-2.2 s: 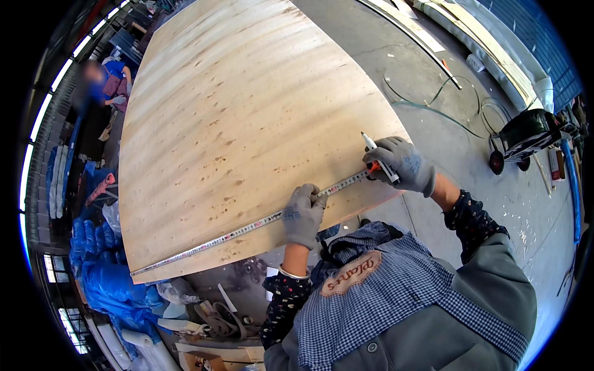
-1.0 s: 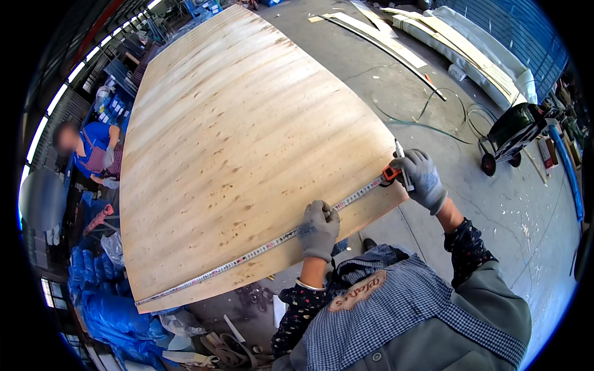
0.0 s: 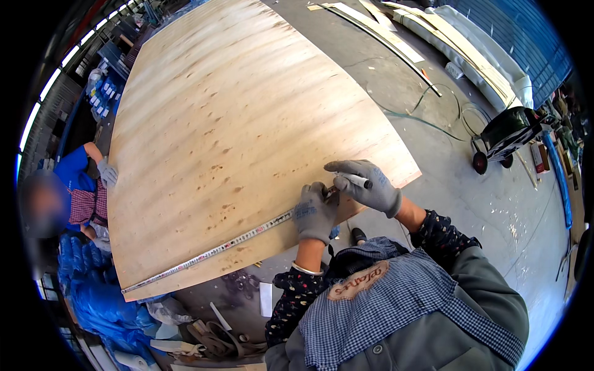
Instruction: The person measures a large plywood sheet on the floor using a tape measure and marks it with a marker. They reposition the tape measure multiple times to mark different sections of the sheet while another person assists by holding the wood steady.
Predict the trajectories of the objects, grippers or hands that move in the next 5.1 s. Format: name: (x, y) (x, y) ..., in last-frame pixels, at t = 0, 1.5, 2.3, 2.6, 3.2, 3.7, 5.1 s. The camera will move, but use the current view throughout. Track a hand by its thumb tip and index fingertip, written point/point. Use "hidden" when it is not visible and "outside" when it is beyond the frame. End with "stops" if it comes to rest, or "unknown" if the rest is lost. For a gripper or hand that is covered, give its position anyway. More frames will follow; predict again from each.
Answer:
orange tape measure: (331, 195) (331, 195) (331, 195) (332, 195) (332, 195) (332, 195) (341, 269)
white marker pen: (355, 180) (340, 171) (340, 172) (340, 172) (340, 170) (340, 171) hidden
left hand: (333, 193)/(323, 194) (329, 196)/(323, 191) (328, 197)/(323, 189) (326, 198)/(324, 190) (326, 198)/(323, 190) (330, 197)/(323, 190) (259, 292)/(267, 283)
right hand: (337, 183)/(332, 170) (335, 184)/(335, 176) (335, 183)/(335, 176) (335, 184)/(335, 177) (335, 183)/(335, 175) (334, 182)/(334, 175) (350, 272)/(334, 271)

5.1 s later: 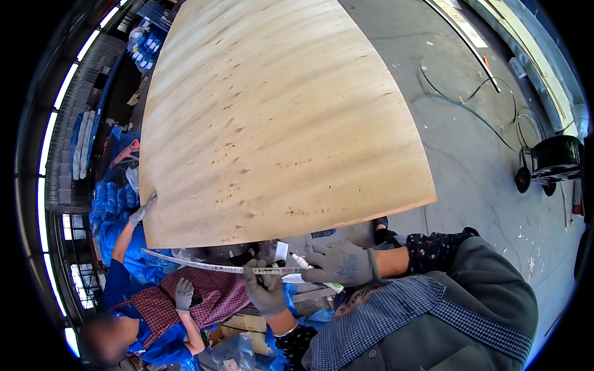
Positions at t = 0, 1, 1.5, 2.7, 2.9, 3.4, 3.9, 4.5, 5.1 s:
orange tape measure: (320, 271) (430, 307) (482, 239) (475, 42) (453, 22) outside outside outside outside
white marker pen: hidden (439, 287) (491, 226) (472, 40) (450, 18) outside outside outside outside
large plywood sheet: (269, 93) (269, 93) (269, 93) (269, 93) (269, 93) (269, 93) (269, 93) (269, 93) outside
left hand: (245, 269)/(254, 262) (304, 307)/(317, 296) (470, 235)/(471, 226) (469, 36)/(465, 32) (446, 20)/(442, 15) outside outside outside outside
right hand: (324, 278)/(307, 274) (429, 301)/(428, 289) (481, 246)/(484, 229) (475, 39)/(460, 47) (449, 18)/(437, 24) outside outside outside outside

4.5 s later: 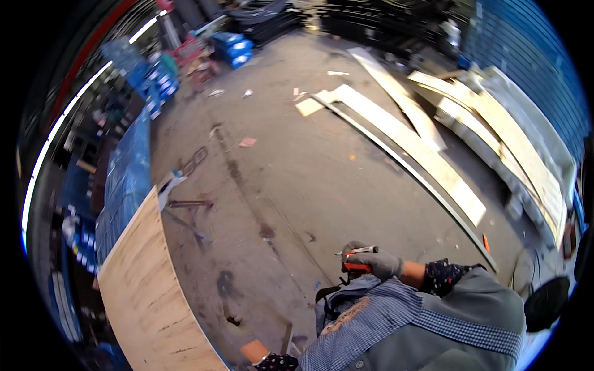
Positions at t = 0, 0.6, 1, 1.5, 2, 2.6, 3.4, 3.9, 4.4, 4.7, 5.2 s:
orange tape measure: (356, 266) (223, 168) (195, 160) (182, 154) (188, 142) (202, 120) (228, 84) (231, 79) (235, 69) (240, 63) (242, 61)
white marker pen: (358, 250) (216, 165) (190, 158) (176, 158) (183, 148) (198, 126) hidden hidden hidden hidden (240, 63)
large plywood sheet: (153, 320) (133, 301) (117, 266) (110, 234) (125, 207) (168, 155) (221, 93) (267, 109) (298, 95) (311, 118) (313, 122)
left hand: (217, 310)/(221, 303) (164, 231)/(171, 224) (150, 230)/(155, 226) (139, 223)/(141, 216) (171, 184)/(173, 177) (220, 125)/(217, 126) (277, 58)/(276, 66) (293, 65)/(294, 71) (298, 76)/(295, 74) (298, 87)/(296, 83) (301, 90)/(299, 87)
right hand: (351, 260)/(345, 259) (219, 164)/(219, 168) (190, 158)/(190, 162) (176, 156)/(177, 160) (180, 144)/(183, 150) (195, 125)/(198, 129) (224, 86)/(227, 90) (229, 82)/(231, 83) (232, 72)/(235, 74) (238, 66)/(239, 69) (243, 62)/(243, 65)

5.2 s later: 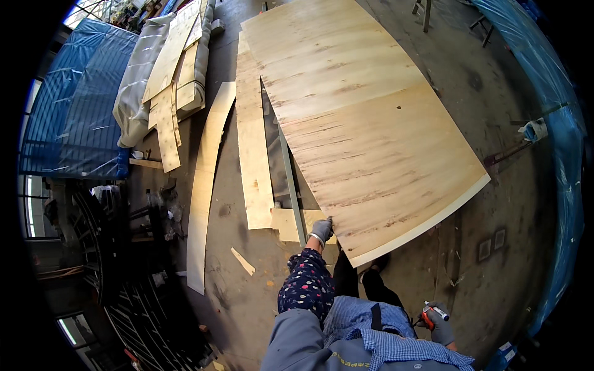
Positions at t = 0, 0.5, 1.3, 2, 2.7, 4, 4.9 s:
orange tape measure: (427, 319) (436, 327) (304, 340) (176, 303) (162, 230) (210, 239) (207, 255)
white marker pen: (436, 311) (445, 319) (306, 335) (200, 295) (175, 231) (211, 238) (208, 253)
large plywood sheet: (353, 107) (358, 117) (366, 95) stops
long narrow plywood strip: (202, 181) (202, 181) (202, 181) (202, 181) (202, 181) (209, 195) (163, 180)
left hand: (332, 214)/(332, 225) (328, 228)/(330, 230) (288, 346)/(293, 334) (141, 320)/(145, 322) (135, 232)/(137, 234) (195, 225)/(193, 227) (156, 254)/(156, 254)
right hand: (430, 311)/(429, 306) (437, 321)/(436, 316) (302, 353)/(296, 334) (199, 303)/(197, 294) (172, 232)/(174, 230) (210, 240)/(210, 238) (203, 253)/(206, 250)

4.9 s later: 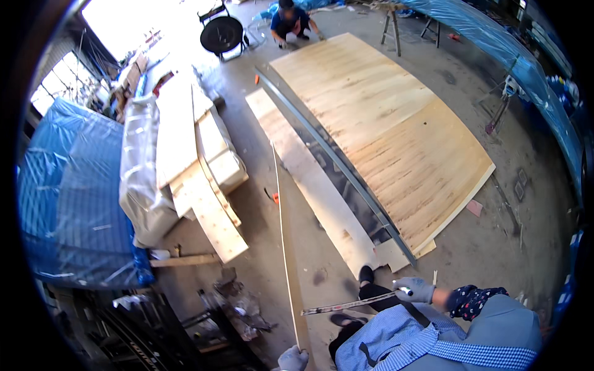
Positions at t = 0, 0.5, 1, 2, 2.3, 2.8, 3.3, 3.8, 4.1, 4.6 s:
orange tape measure: (404, 291) (487, 298) (523, 253) (533, 156) (523, 138) (505, 112) (509, 108) (510, 112) (505, 109) (507, 108)
white marker pen: (404, 289) (488, 295) (524, 253) (535, 155) (524, 135) (506, 111) (509, 107) (511, 110) (505, 107) (507, 106)
long narrow plywood strip: (290, 250) (350, 301) (426, 256) (433, 164) (430, 139) (434, 95) (375, 89) (391, 113) (382, 113) (387, 121)
left hand: (307, 349)/(303, 351) outside/(365, 370) (465, 315)/(461, 312) (463, 175)/(458, 179) (482, 174)/(480, 180) (491, 126)/(490, 131) (415, 90)/(412, 92) (426, 129)/(417, 127) (419, 125)/(411, 124) (421, 131)/(410, 128)
right hand: (398, 294)/(397, 290) (484, 298)/(483, 296) (522, 253)/(521, 250) (532, 157)/(532, 156) (522, 137)/(520, 136) (505, 112)/(503, 112) stops

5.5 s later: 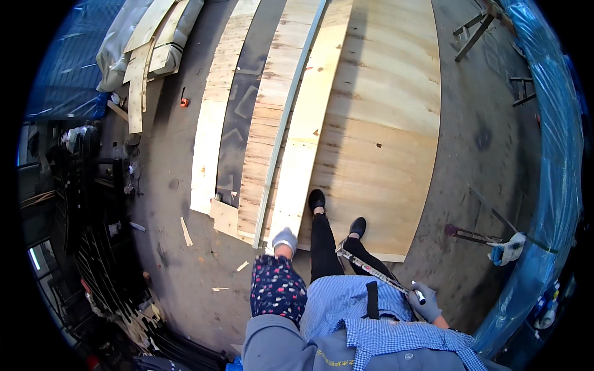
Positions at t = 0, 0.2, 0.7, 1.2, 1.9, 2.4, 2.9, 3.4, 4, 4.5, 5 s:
orange tape measure: (415, 296) (428, 288) (423, 288) (388, 324) (361, 293) (325, 252) (320, 250) (341, 244) (325, 238) (314, 230) (309, 230)
white marker pen: (419, 295) (431, 287) (427, 287) (392, 324) (363, 293) (326, 252) (318, 250) (343, 243) (332, 233) (320, 224) (316, 224)
long narrow plywood strip: (308, 121) (308, 137) (308, 137) (308, 137) (308, 137) (308, 137) (308, 137) (297, 189) (302, 200) (298, 197) (290, 205)
left hand: (293, 234)/(287, 234) (304, 303)/(300, 303) (314, 318)/(311, 319) (272, 319)/(275, 319) (281, 285)/(280, 284) (282, 247)/(283, 247) (276, 241)/(277, 243) (272, 255)/(272, 258) (278, 274)/(274, 267) (276, 275)/(271, 269) (272, 285)/(268, 281)
right hand: (411, 294)/(413, 290) (424, 286)/(425, 283) (420, 287)/(420, 285) (387, 323)/(387, 320) (359, 292)/(359, 290) (325, 251)/(325, 250) (317, 251)/(318, 248) (338, 244)/(339, 242) (326, 232)/(324, 229) (314, 223)/(312, 222) (309, 223)/(307, 221)

